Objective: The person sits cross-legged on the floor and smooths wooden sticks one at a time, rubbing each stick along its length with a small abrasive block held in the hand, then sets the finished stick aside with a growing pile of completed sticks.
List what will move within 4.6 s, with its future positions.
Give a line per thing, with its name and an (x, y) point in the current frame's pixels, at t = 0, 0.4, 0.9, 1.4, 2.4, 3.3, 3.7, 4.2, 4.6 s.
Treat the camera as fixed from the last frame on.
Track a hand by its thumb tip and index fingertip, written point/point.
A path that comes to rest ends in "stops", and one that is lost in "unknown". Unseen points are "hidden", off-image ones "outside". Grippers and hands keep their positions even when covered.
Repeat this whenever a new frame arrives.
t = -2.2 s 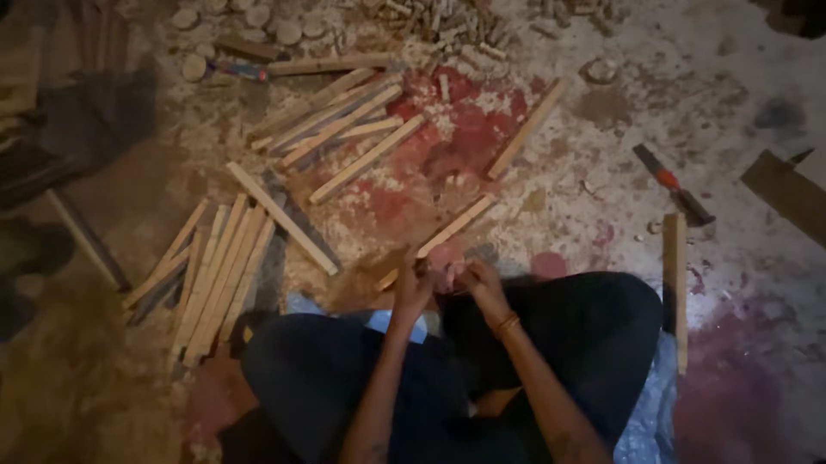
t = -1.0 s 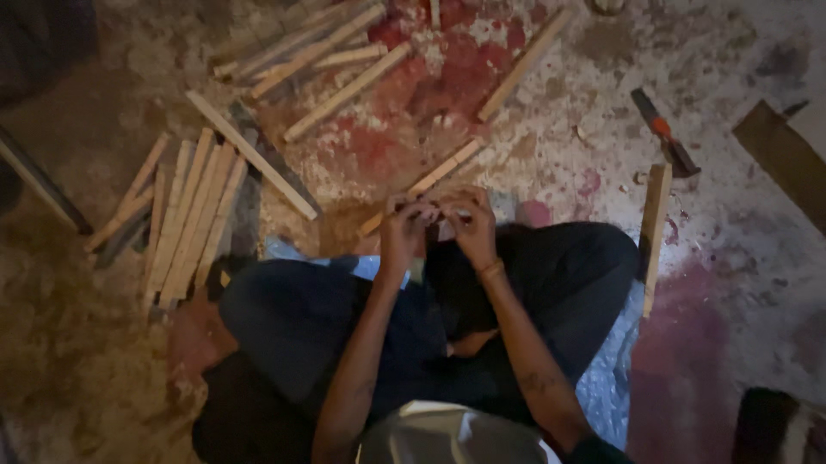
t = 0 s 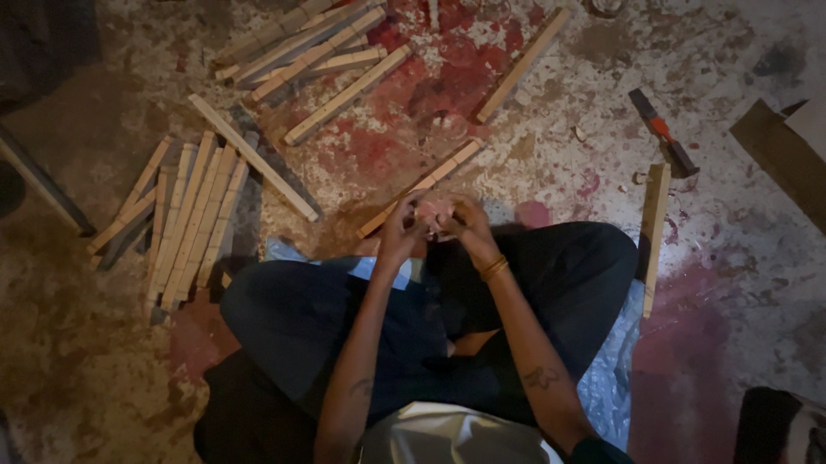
notched wooden stick: (423, 187) (423, 187) (423, 187) (423, 187) (422, 210) (401, 196) (440, 188) (445, 186) (411, 199)
reddish sandpaper piece: (436, 213) (435, 218) (449, 212) (448, 214) (491, 203) (439, 212) (442, 213) (457, 203) (415, 212)
left hand: (433, 221)/(425, 191) (426, 226)/(421, 190) (424, 207)/(418, 203) (437, 222)/(436, 215) (394, 237)/(389, 220) (360, 194)/(359, 185) (417, 178)/(432, 173) (404, 183)/(419, 172) (364, 203)/(368, 178)
right hand: (443, 217)/(445, 202) (437, 224)/(440, 211) (457, 216)/(457, 214) (457, 216)/(457, 217) (482, 201)/(483, 193) (454, 214)/(444, 179) (450, 213)/(452, 176) (464, 207)/(455, 176) (411, 215)/(415, 189)

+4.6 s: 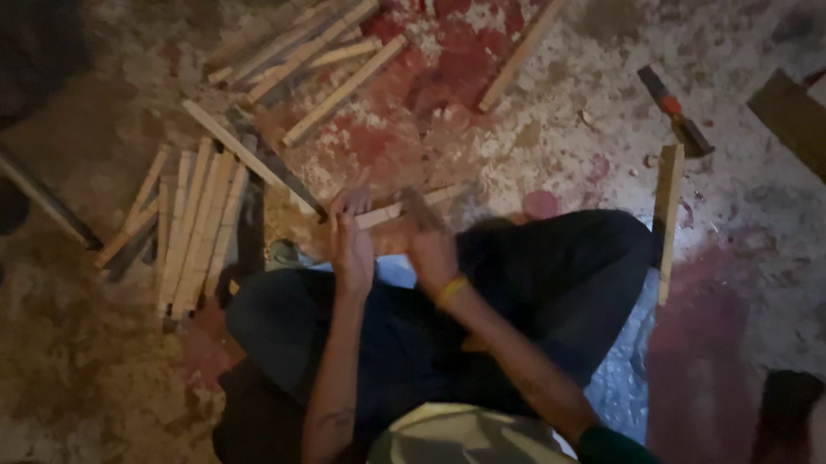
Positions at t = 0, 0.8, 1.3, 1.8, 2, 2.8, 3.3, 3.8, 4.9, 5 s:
notched wooden stick: (400, 209) (381, 216) (413, 197) (417, 210) (390, 221) (412, 202) (409, 206) (425, 197) (410, 220) (432, 213)
reddish sandpaper piece: (407, 222) (406, 229) (436, 219) (464, 209) (394, 239) (472, 195) (479, 190) (486, 185) (415, 233) hidden
left hand: (348, 218)/(352, 189) (314, 226)/(319, 206) (338, 218)/(344, 195) (343, 225)/(350, 199) (338, 235)/(347, 223) (340, 216)/(332, 207) (342, 221)/(339, 213) (354, 211)/(350, 203) (351, 224)/(349, 223) (347, 221)/(346, 218)
right hand: (402, 225)/(405, 197) (411, 231)/(410, 199) (397, 233)/(383, 204) (458, 209)/(472, 168) (393, 234)/(393, 206) (475, 198)/(467, 167) (365, 251)/(356, 223) (487, 187)/(492, 181) (397, 250)/(401, 255) (379, 253)/(379, 249)

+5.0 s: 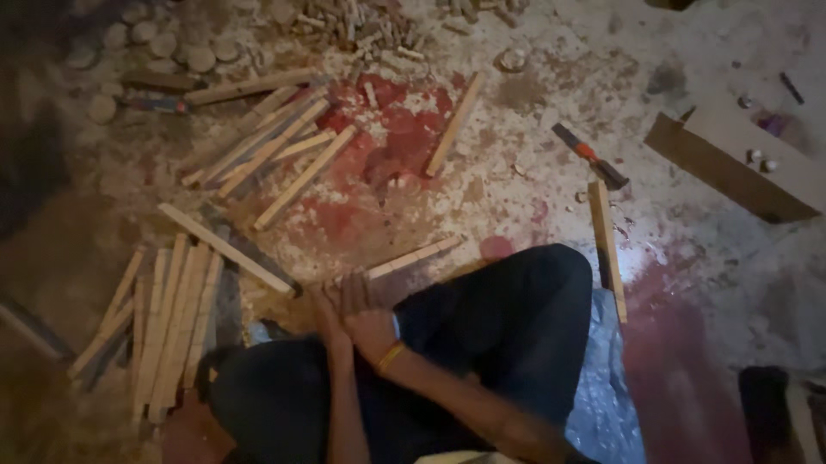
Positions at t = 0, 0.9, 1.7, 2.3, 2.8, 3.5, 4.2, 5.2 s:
notched wooden stick: (396, 264) (381, 272) (373, 268) (367, 263) (375, 267) (390, 265) (382, 274) (385, 279)
reddish sandpaper piece: hidden hidden (390, 281) (428, 258) (404, 267) (368, 281) (424, 265) (395, 287)
left hand: (325, 282)/(325, 280) (302, 283)/(312, 289) (315, 281)/(311, 278) (297, 275)/(297, 273) (310, 284)/(311, 286) (323, 285)/(319, 283) (327, 285)/(323, 286) (329, 291)/(327, 291)
right hand: (357, 307)/(357, 304) (348, 310)/(347, 285) (390, 279)/(394, 267) (431, 255)/(429, 233) (337, 313)/(323, 288) (365, 294)/(366, 283) (425, 257)/(428, 260) (388, 293)/(392, 286)

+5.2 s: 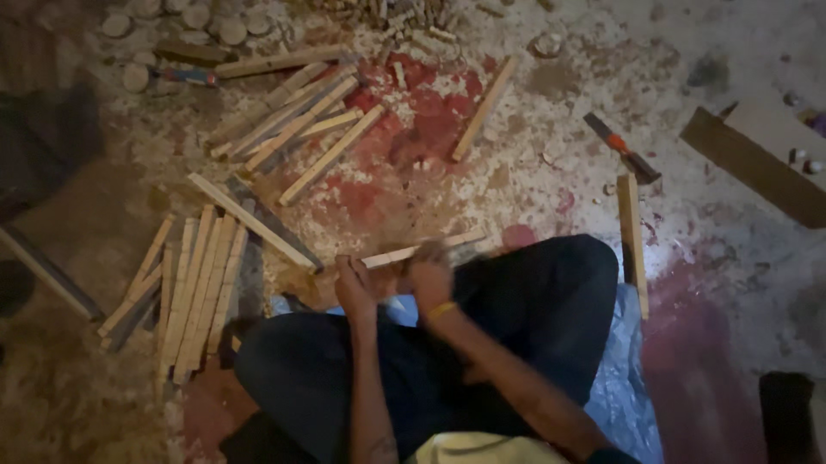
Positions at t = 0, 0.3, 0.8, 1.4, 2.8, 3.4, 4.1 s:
notched wooden stick: (413, 253) (423, 248) (411, 249) (417, 241) (414, 257) (416, 230) (412, 233)
reddish sandpaper piece: (421, 262) (392, 273) (412, 261) (470, 234) (431, 265) (404, 246) (397, 265)
left hand: (357, 260)/(355, 260) (353, 256)/(352, 256) (354, 255)/(352, 254) (359, 248)/(359, 248) (386, 259)/(379, 255) (397, 240)/(387, 230) (376, 251)/(368, 239)
right hand: (414, 268)/(418, 261) (397, 278)/(400, 258) (406, 280)/(410, 270) (461, 241)/(450, 234) (443, 259)/(433, 237) (424, 276)/(409, 240) (415, 269)/(405, 244)

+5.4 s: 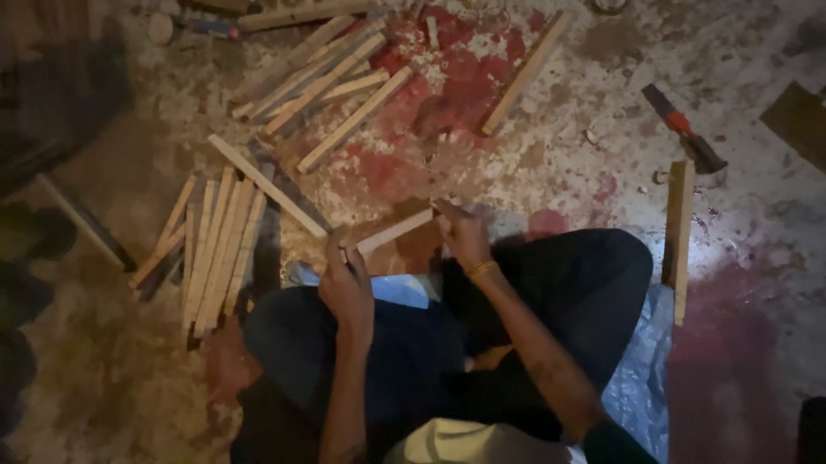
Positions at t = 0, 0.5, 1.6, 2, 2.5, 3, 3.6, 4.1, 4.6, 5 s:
notched wooden stick: (395, 231) (408, 222) (433, 217) (399, 239) (369, 233) (393, 240) (380, 242) (404, 228) (394, 245) (390, 252)
reddish sandpaper piece: (441, 223) (458, 232) (443, 237) (438, 238) (425, 239) (442, 239) (385, 261) (401, 257) (415, 254) (397, 267)
left hand: (351, 246)/(339, 230) (371, 229)/(358, 208) (409, 226)/(384, 207) (371, 245)/(366, 241) (332, 243)/(326, 237) (356, 250)/(352, 245) (350, 247)/(342, 245) (359, 248)/(351, 247) (388, 260)/(376, 260) (377, 269)/(369, 265)
right hand: (446, 218)/(442, 201) (462, 227)/(451, 205) (429, 249)/(430, 231) (442, 247)/(431, 221) (423, 233)/(419, 216) (453, 229)/(454, 213) (396, 252)/(393, 225) (386, 258)/(388, 253) (430, 251)/(420, 218) (404, 272)/(394, 234)

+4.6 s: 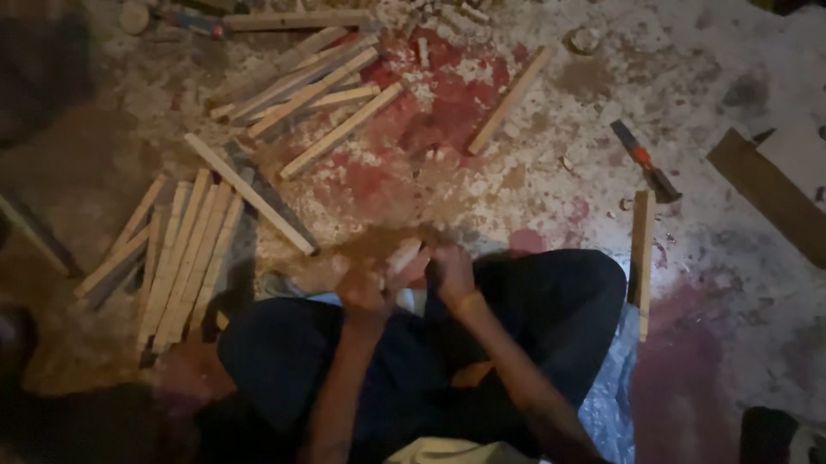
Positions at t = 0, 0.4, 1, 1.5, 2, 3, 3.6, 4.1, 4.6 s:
notched wooden stick: (404, 255) (401, 262) (406, 256) (417, 270) (412, 269) (379, 248) (326, 226) (336, 238) (338, 249)
reddish sandpaper piece: (416, 266) (405, 278) (409, 273) (418, 280) (429, 264) (450, 234) (383, 261) (377, 260) (378, 273)
left hand: (398, 270)/(385, 269) (387, 279)/(379, 274) (385, 265)/(380, 261) (405, 281)/(397, 286) (400, 283)/(395, 287) (348, 247)/(342, 240) (315, 229)/(305, 200) (315, 236)/(300, 212) (316, 246)/(309, 229)
right hand: (431, 262)/(422, 230) (410, 282)/(404, 244) (421, 269)/(413, 243) (424, 285)/(417, 263) (436, 246)/(430, 240) (466, 231)/(459, 219) (394, 230)/(376, 225) (379, 257)/(371, 230) (381, 272)/(375, 240)

